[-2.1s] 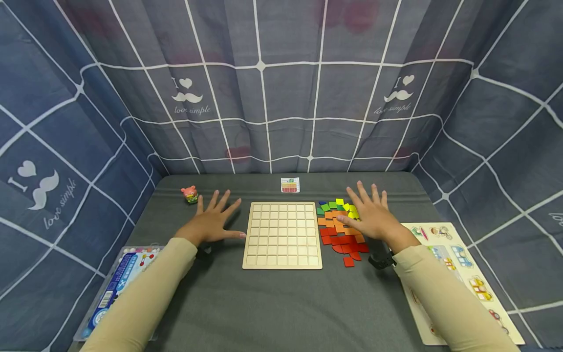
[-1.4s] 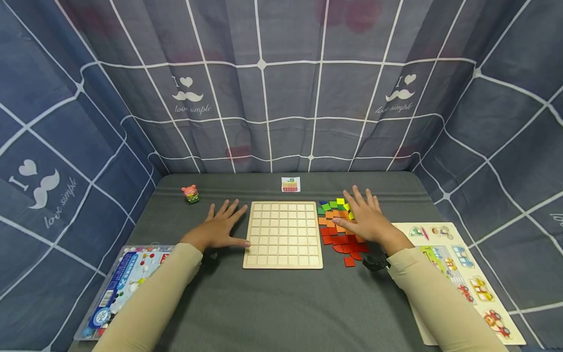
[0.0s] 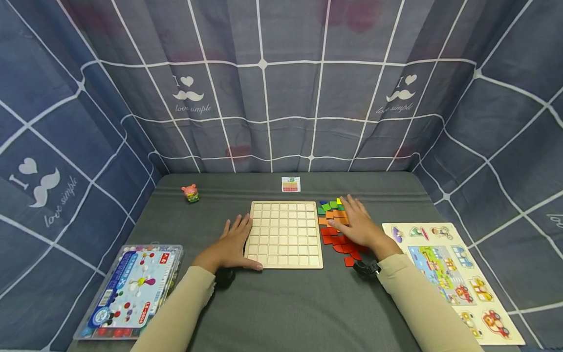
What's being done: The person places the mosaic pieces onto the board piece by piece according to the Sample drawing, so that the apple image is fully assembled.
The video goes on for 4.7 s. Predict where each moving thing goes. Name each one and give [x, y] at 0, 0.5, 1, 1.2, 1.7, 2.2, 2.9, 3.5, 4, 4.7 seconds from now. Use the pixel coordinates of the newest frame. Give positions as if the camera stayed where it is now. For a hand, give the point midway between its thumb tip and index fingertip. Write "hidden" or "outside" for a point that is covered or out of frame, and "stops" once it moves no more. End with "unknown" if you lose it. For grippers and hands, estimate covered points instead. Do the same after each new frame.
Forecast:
right hand: [334, 210] [334, 210] [335, 209] [334, 209] [324, 209] [317, 212] stops

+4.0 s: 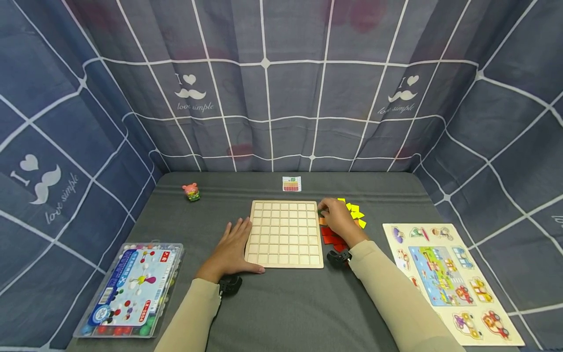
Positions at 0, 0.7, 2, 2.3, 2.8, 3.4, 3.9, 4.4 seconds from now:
dark green quarter-circle tile: [321, 210] [319, 211] [293, 207] [291, 207] [285, 207] stops
right hand: [319, 212] [316, 212] [290, 208] [287, 206] [281, 205] stops

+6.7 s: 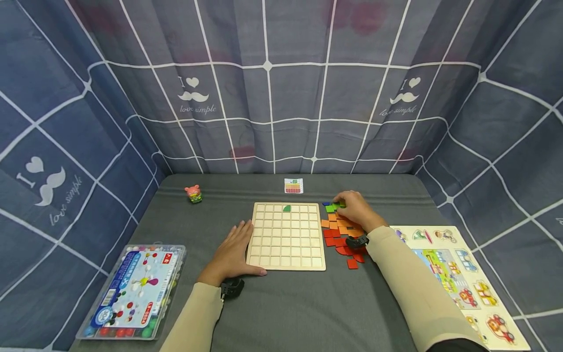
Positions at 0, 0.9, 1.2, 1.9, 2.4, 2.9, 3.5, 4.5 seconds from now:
light green square tile: [337, 205] [336, 206] [334, 205] [319, 207] [305, 208] [297, 208] stops
right hand: [335, 206] [333, 206] [330, 205] [316, 209] [302, 210] [293, 211] stops

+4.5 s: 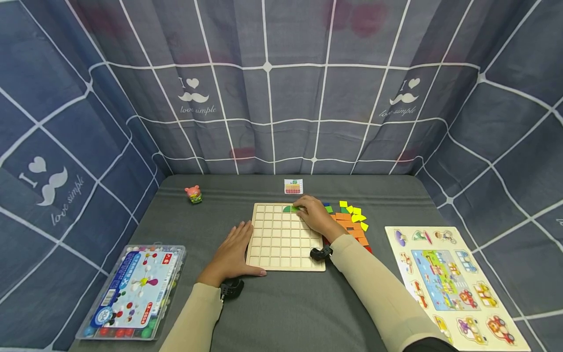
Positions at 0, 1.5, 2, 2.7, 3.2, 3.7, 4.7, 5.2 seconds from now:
light green square tile: [329, 209] [329, 209] [328, 210] [328, 210] [327, 210] [324, 209] [311, 211] [301, 213]
right hand: [292, 210] [324, 209] [325, 210] [323, 211] [323, 211] [320, 210] [307, 213] [296, 215]

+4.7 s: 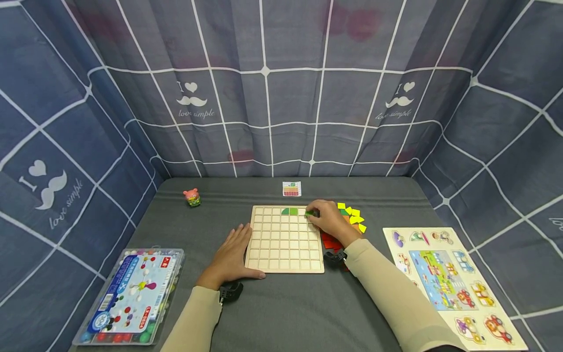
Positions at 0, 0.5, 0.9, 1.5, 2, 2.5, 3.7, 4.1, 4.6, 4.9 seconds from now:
light green square tile: [310, 213] [299, 215] [290, 217] [285, 219] stops
right hand: [305, 215] [295, 217] [285, 221] [280, 221] [279, 221] [280, 221] [322, 214] [339, 211] stops

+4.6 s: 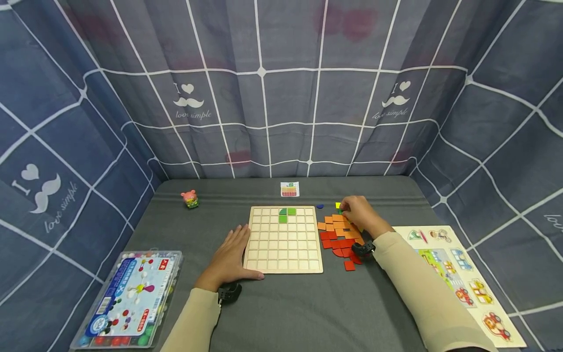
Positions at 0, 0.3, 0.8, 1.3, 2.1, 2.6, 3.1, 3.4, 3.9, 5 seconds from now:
dark green quarter-circle tile: [340, 211] [340, 211] [341, 211] [339, 210] [334, 209] [324, 210] [311, 214] [304, 215] [296, 217] [291, 219]
right hand: [342, 213] [339, 213] [339, 212] [338, 212] [330, 211] [319, 211] [305, 217] [299, 217] [291, 217] [289, 219]

